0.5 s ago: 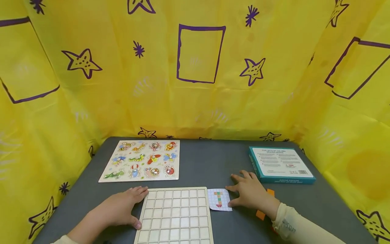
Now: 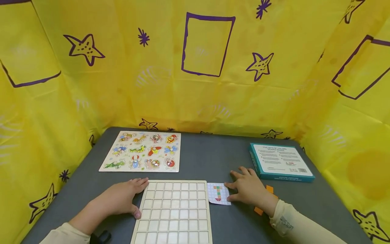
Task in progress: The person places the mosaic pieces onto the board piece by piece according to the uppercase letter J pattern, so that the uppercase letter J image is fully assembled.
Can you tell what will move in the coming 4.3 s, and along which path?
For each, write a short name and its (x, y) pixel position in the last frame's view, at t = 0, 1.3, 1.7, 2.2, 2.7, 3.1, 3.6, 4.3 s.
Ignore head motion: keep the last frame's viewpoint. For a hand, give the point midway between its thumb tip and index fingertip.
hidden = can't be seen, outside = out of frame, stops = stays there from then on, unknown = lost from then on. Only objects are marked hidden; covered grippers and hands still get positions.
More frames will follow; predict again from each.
wooden grid board: (174, 213) (199, 213) (202, 211) stops
paper J pattern card: (219, 193) (248, 190) (246, 188) (240, 186) stops
orange square tile: (273, 195) (273, 195) (273, 195) (273, 195) (273, 195) (272, 192) (271, 190) (195, 188)
left hand: (142, 201) (168, 194) (170, 193) (170, 192) (169, 197) stops
right hand: (224, 193) (247, 190) (248, 189) (269, 184) (278, 199) (275, 198) (272, 195) (198, 190)

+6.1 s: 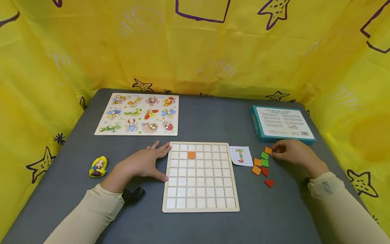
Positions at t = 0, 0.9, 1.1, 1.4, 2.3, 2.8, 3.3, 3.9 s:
orange square tile: (268, 150) (210, 153) stops
green square tile: (264, 156) (264, 156) (264, 156) (264, 156) (264, 156) (267, 152) (247, 149) (199, 153)
right hand: (272, 155) (213, 155) (211, 156) (210, 157) (270, 157) (268, 157) (248, 154) (200, 156)

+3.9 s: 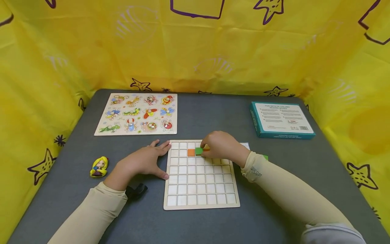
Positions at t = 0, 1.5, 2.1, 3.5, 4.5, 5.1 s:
orange square tile: (257, 158) (257, 158) (257, 158) (257, 156) (199, 161) (199, 160)
right hand: (200, 154) (228, 143) (268, 160) (259, 160) (199, 163) (201, 163)

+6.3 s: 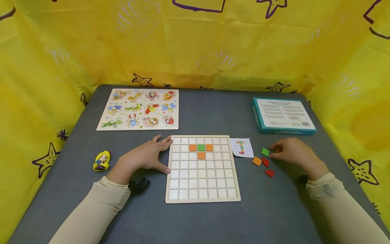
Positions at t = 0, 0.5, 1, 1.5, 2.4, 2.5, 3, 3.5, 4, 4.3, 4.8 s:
green square tile: (266, 152) (263, 150) (211, 163) (201, 164) stops
orange square tile: (257, 161) (257, 161) (257, 161) (257, 161) (257, 161) (257, 161) (256, 160) (217, 168) (203, 172) stops
right hand: (269, 155) (265, 155) (214, 165) (203, 166) (259, 162) (260, 164) (259, 164) (221, 170) (207, 174) (205, 174) (208, 172)

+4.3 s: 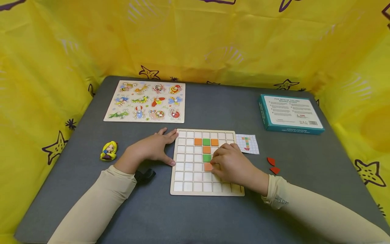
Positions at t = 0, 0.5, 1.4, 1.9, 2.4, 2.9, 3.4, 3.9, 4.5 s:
red quarter-circle tile: (271, 161) (271, 161) (270, 159) (269, 155) (269, 156) (266, 156) (222, 171) (208, 175) (206, 176)
right hand: (210, 169) (213, 167) (272, 163) (265, 159) (269, 160) (268, 161) (224, 174) (208, 178) (226, 173)

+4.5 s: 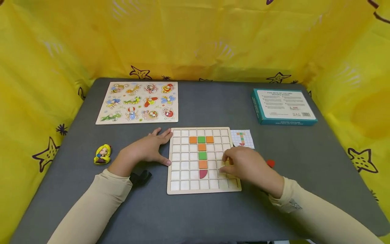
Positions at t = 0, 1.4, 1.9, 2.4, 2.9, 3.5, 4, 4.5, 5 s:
red quarter-circle tile: (271, 163) (262, 159) (256, 161) (254, 165) (254, 165) (229, 165) (195, 174) stops
right hand: (222, 170) (262, 168) (260, 166) (255, 167) (255, 168) (231, 169) (197, 178) stops

